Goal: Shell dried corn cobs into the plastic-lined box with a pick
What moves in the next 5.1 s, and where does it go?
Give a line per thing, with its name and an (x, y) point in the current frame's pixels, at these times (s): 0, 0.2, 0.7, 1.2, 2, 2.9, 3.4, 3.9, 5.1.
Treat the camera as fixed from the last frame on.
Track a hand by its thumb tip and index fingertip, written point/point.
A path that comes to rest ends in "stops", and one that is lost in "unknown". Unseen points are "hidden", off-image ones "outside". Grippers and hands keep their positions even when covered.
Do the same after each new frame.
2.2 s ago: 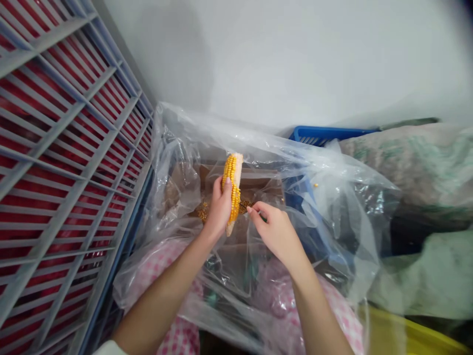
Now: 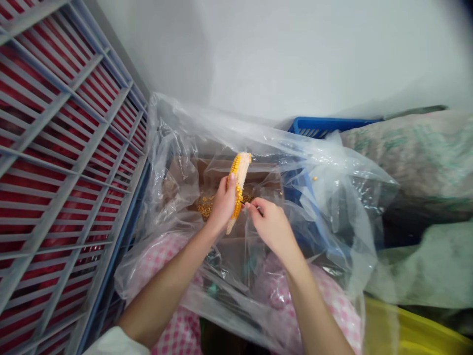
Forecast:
dried yellow corn cob: (238, 188) (230, 186) (232, 186) (239, 194) (231, 188) (233, 192) (236, 195) (222, 178) (228, 192)
green-handled metal pick: (251, 205) (243, 202) (248, 204) (248, 208) (241, 204) (253, 195) (250, 185) (242, 193) (242, 195)
left hand: (233, 175)/(240, 181) (223, 173)/(233, 181) (224, 170)/(232, 176) (234, 178)/(241, 186) (218, 179)/(230, 184) (220, 176)/(237, 183) (226, 180)/(241, 188) (207, 169)/(218, 169) (226, 173)/(239, 192)
right hand: (248, 205)/(248, 217) (243, 201)/(238, 207) (247, 205)/(248, 219) (248, 209)/(250, 222) (241, 208)/(239, 209) (232, 192)/(246, 192) (255, 178)/(244, 191) (243, 193)/(241, 203) (243, 198)/(248, 205)

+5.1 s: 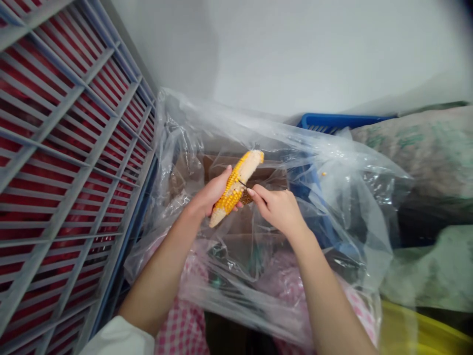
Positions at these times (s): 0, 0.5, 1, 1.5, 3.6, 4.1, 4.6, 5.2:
dried yellow corn cob: (236, 187) (219, 165) (229, 167) (232, 179) (252, 193) (254, 191) (247, 195) (261, 188)
green-handled metal pick: (249, 190) (237, 196) (247, 198) (247, 193) (290, 172) (305, 167) (321, 161) (296, 169)
left hand: (234, 168)/(246, 188) (204, 151)/(219, 158) (214, 156)/(231, 163) (221, 163)/(239, 170) (271, 189)/(260, 184) (249, 169)/(270, 186) (248, 173)/(271, 193) (254, 173)/(263, 172)
right hand: (251, 194)/(255, 201) (241, 200)/(235, 206) (249, 199)/(247, 213) (248, 199)/(242, 199) (285, 173)/(280, 181) unknown

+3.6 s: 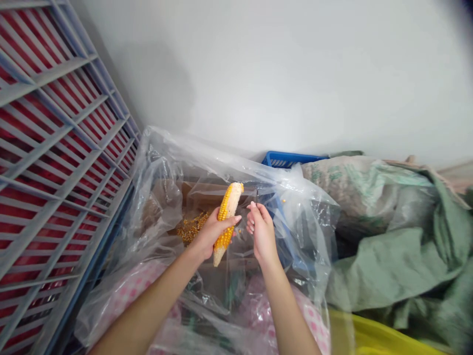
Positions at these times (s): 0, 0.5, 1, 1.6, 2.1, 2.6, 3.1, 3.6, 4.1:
dried yellow corn cob: (227, 221) (228, 220) (223, 223) (235, 217) (225, 209) (218, 207) (221, 210) (224, 213) (225, 208)
green-handled metal pick: (256, 202) (266, 199) (277, 195) (260, 200) (262, 201) (276, 222) (275, 230) (257, 231) (243, 230)
left hand: (242, 218)/(234, 213) (224, 201)/(242, 214) (224, 203)/(242, 221) (229, 204)/(236, 202) (230, 199)/(229, 200) (216, 195)/(219, 197) (222, 196)/(225, 198) (223, 196)/(227, 198) (217, 193)/(227, 198)

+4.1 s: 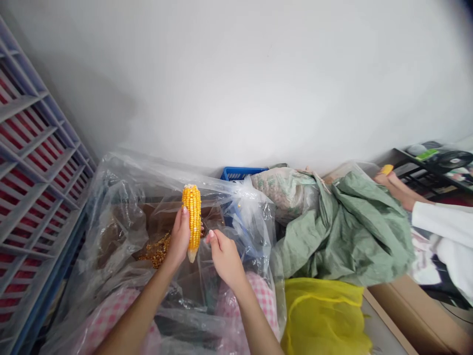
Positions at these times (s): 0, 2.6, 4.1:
dried yellow corn cob: (192, 221) (187, 227) (193, 233)
green-handled metal pick: (208, 235) (199, 218) (207, 217)
right hand: (212, 233)/(206, 244) (201, 221)/(201, 230) (209, 216)/(205, 230)

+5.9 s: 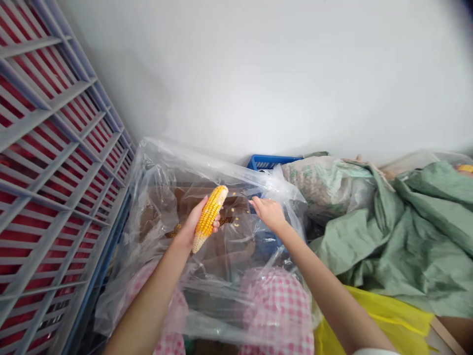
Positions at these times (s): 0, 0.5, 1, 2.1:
dried yellow corn cob: (209, 217) (211, 211) (219, 207) (212, 211)
green-handled metal pick: (252, 201) (230, 208) (227, 213) (229, 212)
left hand: (208, 197)/(221, 208) (212, 196)/(214, 203) (221, 206)/(220, 211) (209, 198)/(214, 202)
right hand: (251, 200)/(254, 206) (231, 209)/(227, 221) (230, 215)/(231, 224) (232, 214)/(229, 225)

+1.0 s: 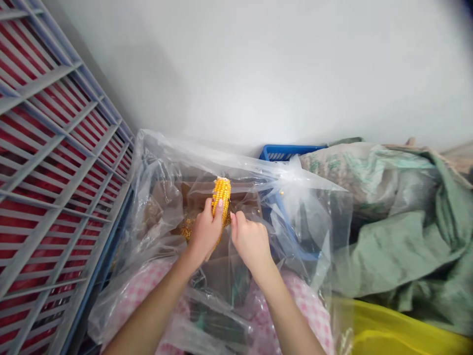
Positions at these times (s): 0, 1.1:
left hand: (222, 204)/(222, 210) (207, 196)/(216, 200)

